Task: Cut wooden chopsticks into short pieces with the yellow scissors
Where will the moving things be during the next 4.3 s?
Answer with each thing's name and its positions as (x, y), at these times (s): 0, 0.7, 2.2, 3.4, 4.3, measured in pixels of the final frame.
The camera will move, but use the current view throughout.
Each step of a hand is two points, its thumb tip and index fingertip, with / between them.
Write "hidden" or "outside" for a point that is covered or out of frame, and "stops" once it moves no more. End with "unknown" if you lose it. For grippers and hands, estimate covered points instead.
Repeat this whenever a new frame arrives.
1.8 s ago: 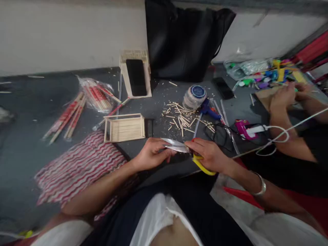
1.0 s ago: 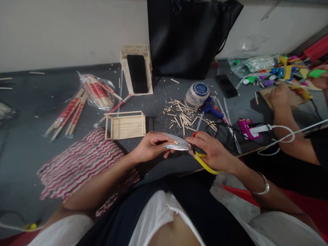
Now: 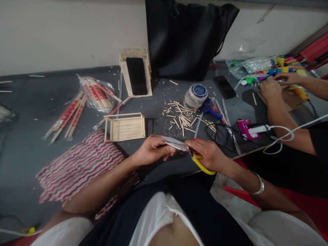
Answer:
yellow and red handled scissors: (190, 150) (190, 150) (195, 122) (177, 125) (172, 127)
short wooden chopstick piece: hidden hidden (170, 131) (169, 127) (149, 121)
left hand: (179, 150)/(173, 155) (176, 149)/(175, 152) (174, 134)/(171, 138) (171, 131)/(168, 130) (159, 124)/(155, 122)
right hand: (191, 152)/(182, 147) (191, 151)/(183, 143) (179, 132)/(180, 116) (167, 127)/(165, 119) (170, 128)/(165, 121)

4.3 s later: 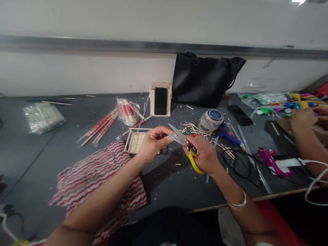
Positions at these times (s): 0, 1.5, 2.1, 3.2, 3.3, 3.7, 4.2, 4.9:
left hand: (179, 139)/(174, 137) (177, 139)/(172, 138) (176, 139)/(171, 138) (173, 136)/(168, 139) (173, 136)/(168, 140) (172, 136)/(169, 140) (172, 130)/(171, 139) (173, 135)/(170, 137)

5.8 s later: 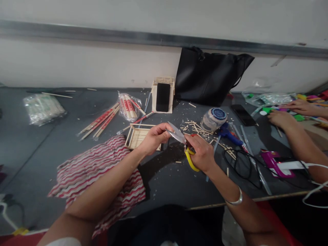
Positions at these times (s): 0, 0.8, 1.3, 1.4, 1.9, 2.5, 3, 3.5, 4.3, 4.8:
yellow and red handled scissors: (185, 143) (185, 144) (186, 144) (185, 144) (191, 141) (183, 145) (197, 139) (194, 139) (186, 141) (186, 143)
short wooden chopstick piece: (169, 131) (168, 131) (168, 130) (171, 130) (170, 137) (178, 141) (185, 137) (182, 133) (170, 129) (170, 130)
left hand: (175, 133)/(170, 135) (175, 133)/(170, 135) (174, 133)/(171, 135) (175, 129)/(171, 134) (175, 127)/(172, 131) (181, 133)/(179, 138) (185, 141)/(183, 137) (183, 132)/(182, 134) (175, 130)/(171, 133) (173, 130)/(170, 134)
right hand: (188, 145)/(181, 137) (189, 145)/(181, 138) (188, 147)/(180, 141) (186, 144)/(180, 139) (183, 143)/(184, 134) (180, 147)/(178, 137) (185, 143)/(189, 132) (185, 143)/(185, 134) (187, 142)/(180, 134) (186, 144)/(179, 135)

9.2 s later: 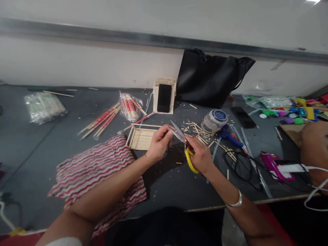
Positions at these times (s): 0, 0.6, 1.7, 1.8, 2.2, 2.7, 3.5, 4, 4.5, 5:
left hand: (178, 131)/(174, 134) (177, 130)/(173, 136) (178, 130)/(174, 132) (178, 130)/(174, 133) (177, 130)/(173, 133) (177, 128)/(173, 135) (176, 131)/(167, 139) stops

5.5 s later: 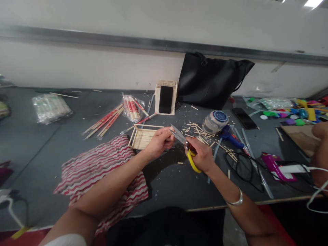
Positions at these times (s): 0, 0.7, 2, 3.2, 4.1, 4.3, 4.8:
yellow and red handled scissors: (187, 146) (187, 145) (202, 139) (189, 142) (199, 138) (203, 137) (199, 139)
short wooden chopstick piece: (172, 131) (171, 131) (189, 141) (176, 131) (187, 144) (188, 141) (188, 140)
left hand: (177, 130)/(169, 140) (177, 130)/(169, 141) (191, 145)/(190, 142) (182, 133)/(176, 136) (187, 145)/(190, 145) (185, 142)/(191, 141) (190, 142)/(188, 142)
right hand: (188, 148)/(181, 139) (188, 147)/(182, 140) (192, 140)/(192, 132) (190, 145)/(184, 136) (187, 142)/(190, 134) (191, 138)/(194, 132) (189, 140)/(189, 134)

